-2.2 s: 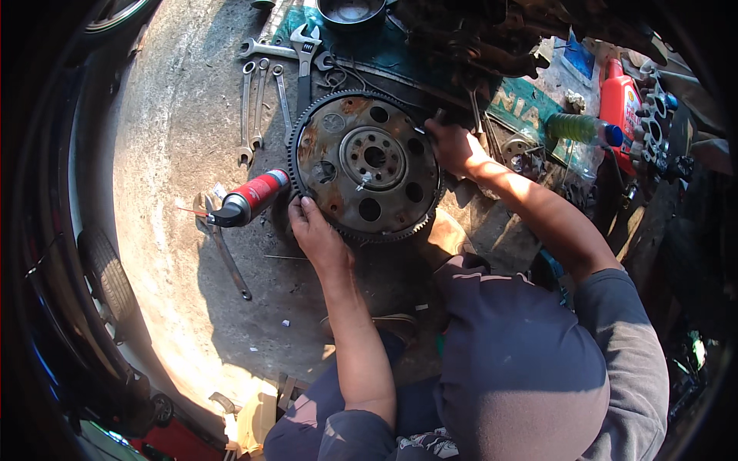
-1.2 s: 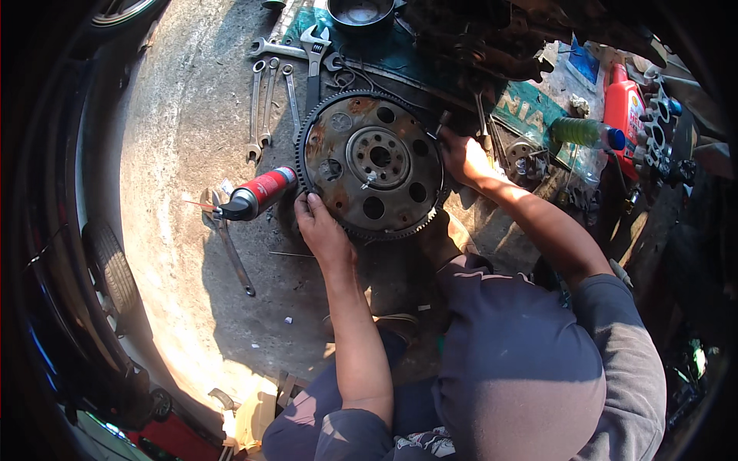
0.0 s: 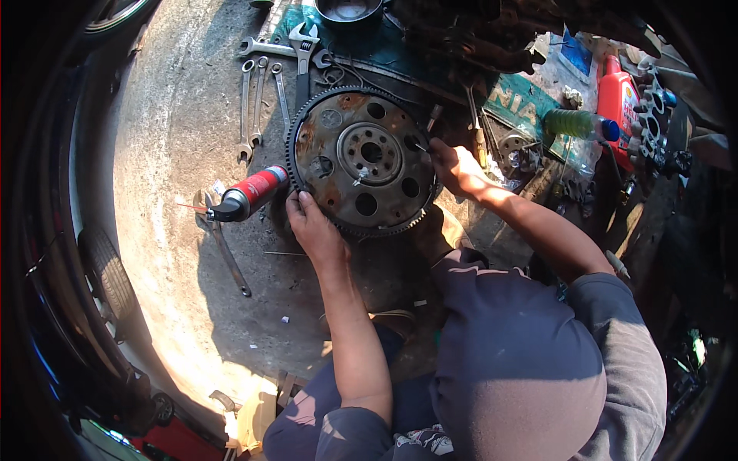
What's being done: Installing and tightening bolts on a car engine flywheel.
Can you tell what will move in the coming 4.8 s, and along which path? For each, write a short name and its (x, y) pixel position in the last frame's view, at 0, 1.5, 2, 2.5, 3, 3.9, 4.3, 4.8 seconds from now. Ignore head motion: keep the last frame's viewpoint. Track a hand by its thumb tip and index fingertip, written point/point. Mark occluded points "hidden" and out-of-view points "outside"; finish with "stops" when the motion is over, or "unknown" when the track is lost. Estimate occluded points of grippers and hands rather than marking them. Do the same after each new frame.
small brush with white head: (429, 152) (437, 183) (430, 189) (438, 182) (437, 178) (433, 191) (438, 181) (437, 189)
left hand: (301, 191)/(309, 182) (296, 193)/(302, 184) stops
right hand: (432, 147)/(434, 164) (443, 190)/(443, 187) (442, 192)/(441, 187) (449, 191)/(443, 183) (444, 180)/(436, 175) (443, 192)/(434, 186) (447, 181)/(440, 175) (447, 190)/(437, 183)

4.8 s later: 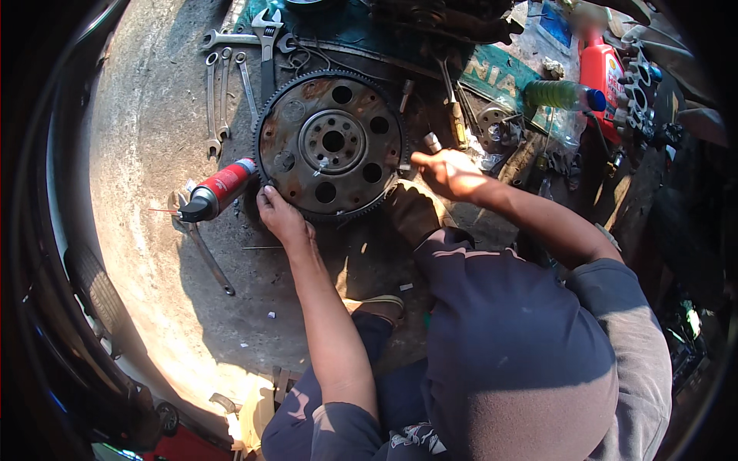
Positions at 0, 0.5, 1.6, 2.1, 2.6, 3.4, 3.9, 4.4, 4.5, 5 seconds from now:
small brush with white head: (413, 168) (416, 153) (421, 158) (393, 170) (406, 150) (431, 198) (419, 188) (405, 183) (402, 199) (401, 180)
right hand: (424, 169)/(413, 162) (437, 164)/(426, 156) (432, 158)/(422, 156) (410, 179)/(404, 173) (418, 159)/(411, 152) (436, 202)/(435, 197) (428, 199)/(421, 190) (424, 190)/(410, 182) (421, 203)/(408, 198) (420, 182)/(403, 177)

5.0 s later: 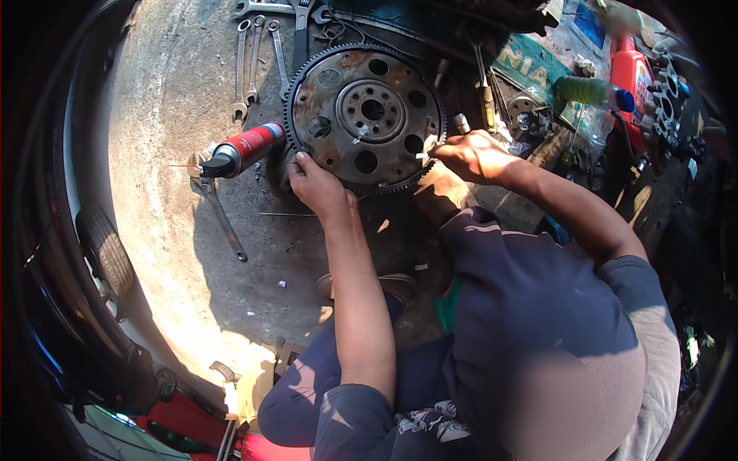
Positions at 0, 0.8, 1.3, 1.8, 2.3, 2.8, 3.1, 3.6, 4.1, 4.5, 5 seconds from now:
small brush with white head: (429, 156) (420, 179) (423, 168) (423, 170) (424, 176) (432, 167) (424, 176) (420, 171) (418, 169) (411, 177) (411, 159)
right hand: (447, 160)/(432, 153) (438, 180)/(422, 173) (438, 171)/(432, 165) (439, 175)/(427, 162) (437, 178)/(430, 170) (451, 174)/(438, 166) (446, 182)/(428, 171) (447, 180)/(426, 169) (437, 173)/(431, 166) (429, 182)/(419, 172) (426, 170)/(423, 166)

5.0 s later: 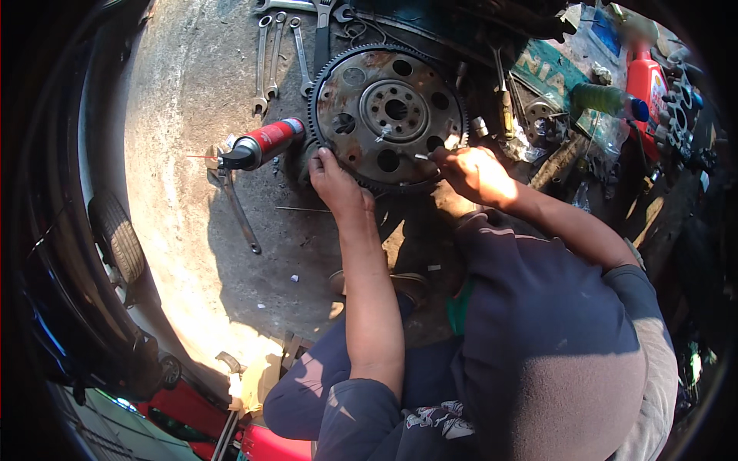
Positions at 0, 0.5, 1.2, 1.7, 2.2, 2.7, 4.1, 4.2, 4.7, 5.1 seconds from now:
toothed metal flywheel: (389, 118) (390, 118) (392, 112) (386, 108) (385, 106) (380, 105) stops
small brush with white head: (429, 159) (402, 175) (392, 132) (532, 85) (529, 77) stops
green plastic bottle with blue cap: (608, 101) (608, 101) (608, 101) (608, 101) (608, 98) (498, 105) (435, 62) (443, 61) (479, 100) (488, 138)
left hand: (319, 147)/(331, 140) (323, 152)/(333, 142) (301, 157)/(330, 137) (321, 138)/(321, 127) (340, 145)/(322, 121) (338, 141)/(324, 113) (333, 136)/(327, 118) (332, 136)/(325, 119) (328, 135)/(321, 118) (318, 123)/(315, 108)
right hand: (444, 171)/(441, 166) (413, 177)/(413, 168) (415, 142)/(404, 131) (540, 107)/(544, 89) (598, 92)/(614, 89) (500, 133)/(496, 88) (442, 82)/(444, 42) (455, 85)/(458, 47) (485, 118)/(492, 99) (490, 159)/(496, 122)

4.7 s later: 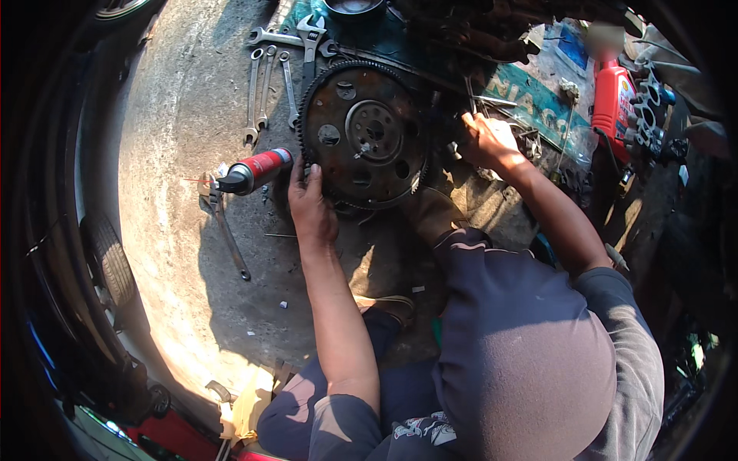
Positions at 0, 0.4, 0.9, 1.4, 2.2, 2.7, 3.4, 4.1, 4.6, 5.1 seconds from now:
toothed metal flywheel: (364, 135) (363, 130) (369, 122) (364, 128) (353, 129) (352, 135) (343, 134) (343, 133) stops
green plastic bottle with blue cap: (452, 127) (461, 161) (449, 190) (573, 132) (569, 102) (563, 102) stops
dark cleaning rag: hidden hidden hidden hidden hidden hidden (332, 184) (352, 173) (352, 163) (330, 173)
left hand: (316, 163)/(309, 148) (307, 152)/(304, 139) (314, 131)/(314, 122) (324, 140)/(321, 132) (313, 144)/(314, 137) (304, 156)/(314, 150) (289, 170)/(301, 151) (292, 164)/(311, 145) (293, 159)/(309, 140) (295, 162)/(304, 141)
right hand: (460, 144)/(466, 125) (466, 182)/(470, 146) (462, 209)/(454, 173) (541, 137)/(573, 123) (551, 104)/(567, 96) (535, 144)/(536, 133) (329, 168)/(324, 159) (349, 176)/(344, 163) (347, 164)/(337, 150) (324, 168)/(316, 153)

